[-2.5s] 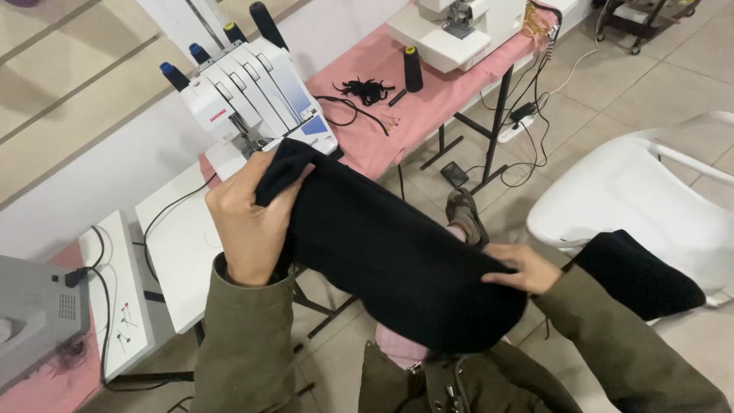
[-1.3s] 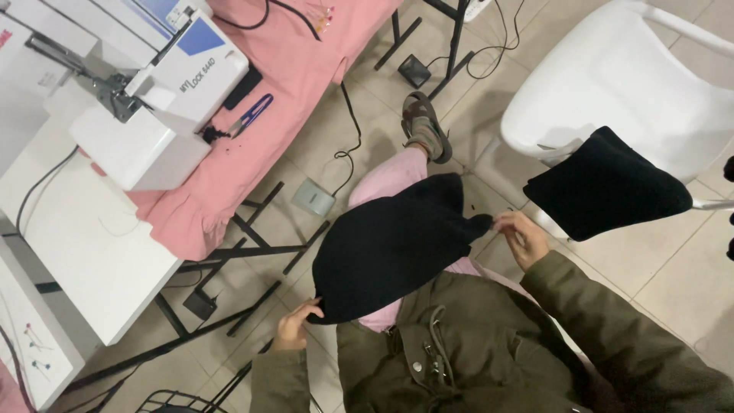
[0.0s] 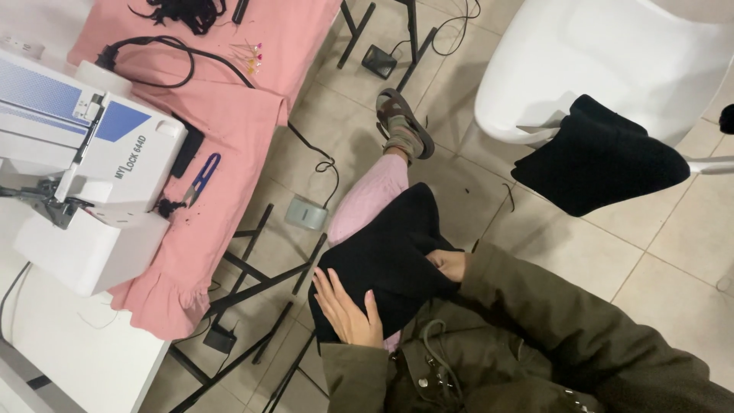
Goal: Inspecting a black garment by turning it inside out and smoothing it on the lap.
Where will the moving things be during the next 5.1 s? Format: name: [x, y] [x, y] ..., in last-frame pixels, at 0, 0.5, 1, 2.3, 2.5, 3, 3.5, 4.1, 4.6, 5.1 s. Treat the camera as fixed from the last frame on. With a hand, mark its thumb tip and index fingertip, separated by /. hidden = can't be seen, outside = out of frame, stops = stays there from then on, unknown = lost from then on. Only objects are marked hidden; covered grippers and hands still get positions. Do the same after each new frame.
black knit shorts: [384, 262] [394, 257] [401, 251] [407, 248] [427, 261] [457, 260] [451, 256] [403, 261] [396, 265] [386, 294]
left hand: [368, 289]/[327, 270] [373, 289]/[335, 267] [374, 290]/[335, 268] [373, 293]/[339, 257] [434, 184]/[456, 163] [460, 203]/[475, 190] [470, 197]/[461, 185] [406, 146]/[403, 127] [328, 307]/[337, 303] [287, 364]/[276, 338]
right hand: [422, 273]/[421, 280] [464, 221]/[458, 241] [467, 200]/[455, 187] [478, 222]/[472, 218] [492, 229]/[480, 218] [503, 218]/[493, 221] [507, 225]/[502, 234] [494, 216]/[480, 210] [449, 247]/[460, 225] [522, 242]/[516, 224]

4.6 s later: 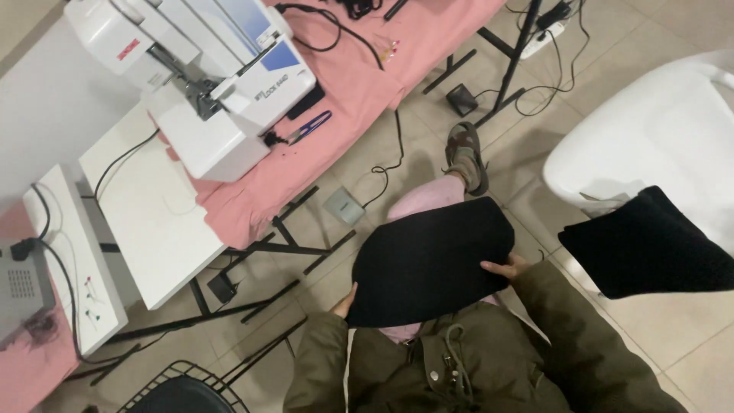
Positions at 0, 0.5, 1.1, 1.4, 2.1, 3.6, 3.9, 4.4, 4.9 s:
black knit shorts: [430, 262] [421, 277] [429, 304] [536, 248] [689, 320] hidden hidden hidden hidden
left hand: [354, 277]/[358, 282] [310, 307]/[306, 282] [381, 304]/[355, 231] [463, 217]/[433, 148] [572, 43]/[565, 68] outside [335, 84]/[328, 39] [281, 129]/[325, 34] [257, 102]/[260, 67]
right hand: [482, 265]/[494, 253] [553, 283]/[550, 267] [381, 352]/[376, 291] [610, 164]/[580, 162] outside unknown

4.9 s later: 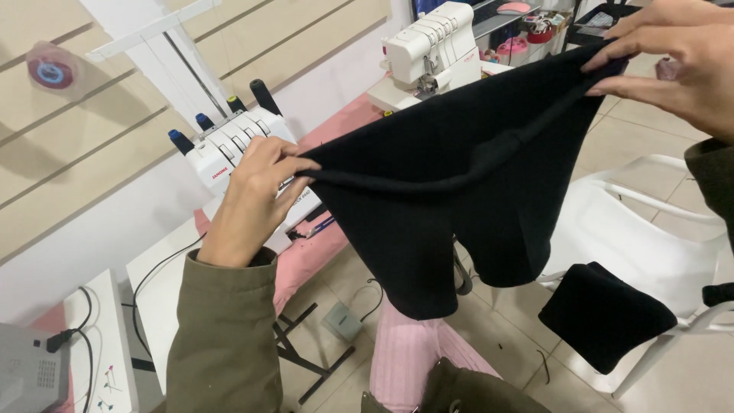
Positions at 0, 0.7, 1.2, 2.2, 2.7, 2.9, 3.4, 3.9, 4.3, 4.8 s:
black knit shorts: [453, 189] [448, 192] [444, 187] [448, 221] [463, 276] [465, 272] [454, 251] [459, 250] [467, 250] [470, 268]
left hand: [307, 181]/[313, 165] [298, 168]/[267, 181] [299, 180]/[259, 188] [294, 204]/[292, 185] [439, 196]/[424, 159] [425, 191]/[399, 137] [420, 266]/[404, 241] [367, 226]/[355, 220] [401, 229]/[383, 219] [397, 244]/[374, 237]
right hand: [597, 90]/[597, 60] [600, 70]/[627, 55] [597, 79]/[607, 56] [563, 121]/[550, 118] [446, 178]/[430, 180] [442, 183]/[429, 180] [452, 164]/[457, 148] [478, 181]/[485, 166] [479, 202]/[470, 190] [485, 206]/[477, 202]

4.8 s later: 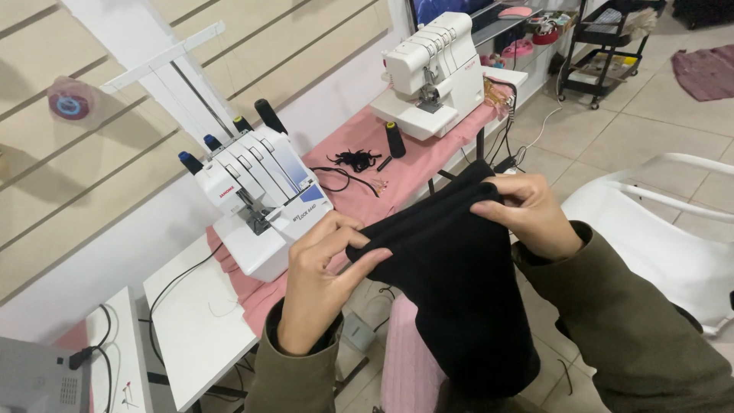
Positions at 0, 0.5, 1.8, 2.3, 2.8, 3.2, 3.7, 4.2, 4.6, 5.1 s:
black knit shorts: [461, 275] [468, 273] [461, 279] [437, 277] [396, 330] [396, 323] [394, 322] [403, 333] [393, 334] [397, 330]
left hand: [385, 254]/[363, 248] [397, 270]/[371, 255] [434, 262]/[408, 209] [410, 245]/[404, 212] [332, 352]/[331, 346] [323, 347]/[326, 343] [321, 345]/[322, 338] [326, 347]/[321, 340] [320, 351]/[313, 342] [321, 362]/[316, 352]
right hand: [477, 211]/[469, 207] [480, 199]/[472, 187] [443, 220]/[423, 195] [489, 293]/[478, 279] [451, 317]/[444, 310] [438, 364]/[431, 353] [416, 360]/[425, 365] [438, 387]/[451, 402] [456, 390]/[446, 383] [382, 356]/[370, 325]

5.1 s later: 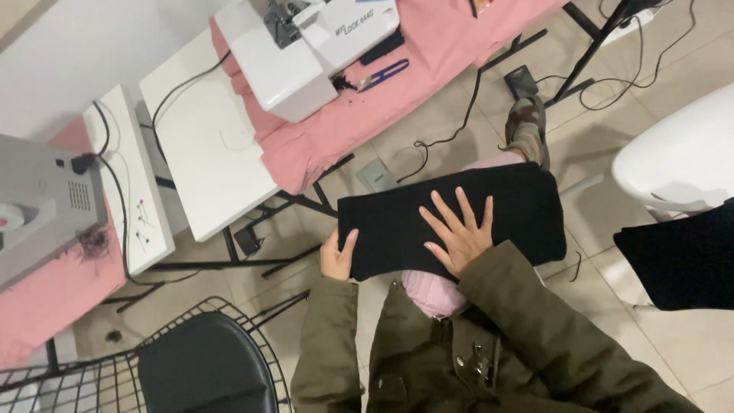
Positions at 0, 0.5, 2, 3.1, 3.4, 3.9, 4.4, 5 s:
black knit shorts: [450, 220] [454, 225] [439, 227] [415, 246] [428, 242] [421, 241] [438, 242] [507, 236]
left hand: [355, 231]/[349, 217] [361, 236]/[343, 227] [355, 218]/[361, 217] [302, 245]/[295, 237] [300, 247]/[296, 237] [303, 246]/[297, 240] [321, 250]/[306, 239] [538, 195]/[545, 184]
right hand: [427, 245]/[422, 210] [428, 250]/[422, 215] [529, 205]/[540, 194] [504, 215]/[499, 189] [540, 198]/[533, 193] [514, 191]/[508, 176] [517, 210]/[509, 209] [541, 224]/[548, 207]

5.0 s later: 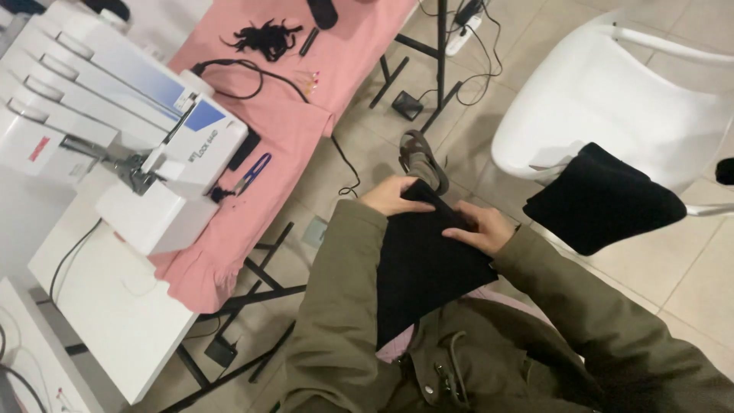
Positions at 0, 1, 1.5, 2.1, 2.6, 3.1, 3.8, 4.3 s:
black knit shorts: [424, 258] [421, 267] [425, 254] [438, 252] [434, 263] [439, 267] [439, 266] [418, 261]
left hand: [431, 213]/[435, 200] [426, 212]/[423, 198] [419, 206]/[428, 200] [431, 193]/[436, 193] [429, 201]/[422, 199] [429, 200]/[433, 195] [424, 207]/[418, 186] [401, 298]/[404, 287]
right hand: [448, 235]/[451, 216] [475, 293]/[480, 254] [477, 289]/[492, 278] [485, 274]/[497, 272] [487, 277]/[503, 272] [493, 287]/[509, 278] [495, 278]/[492, 244] [455, 226]/[459, 216]

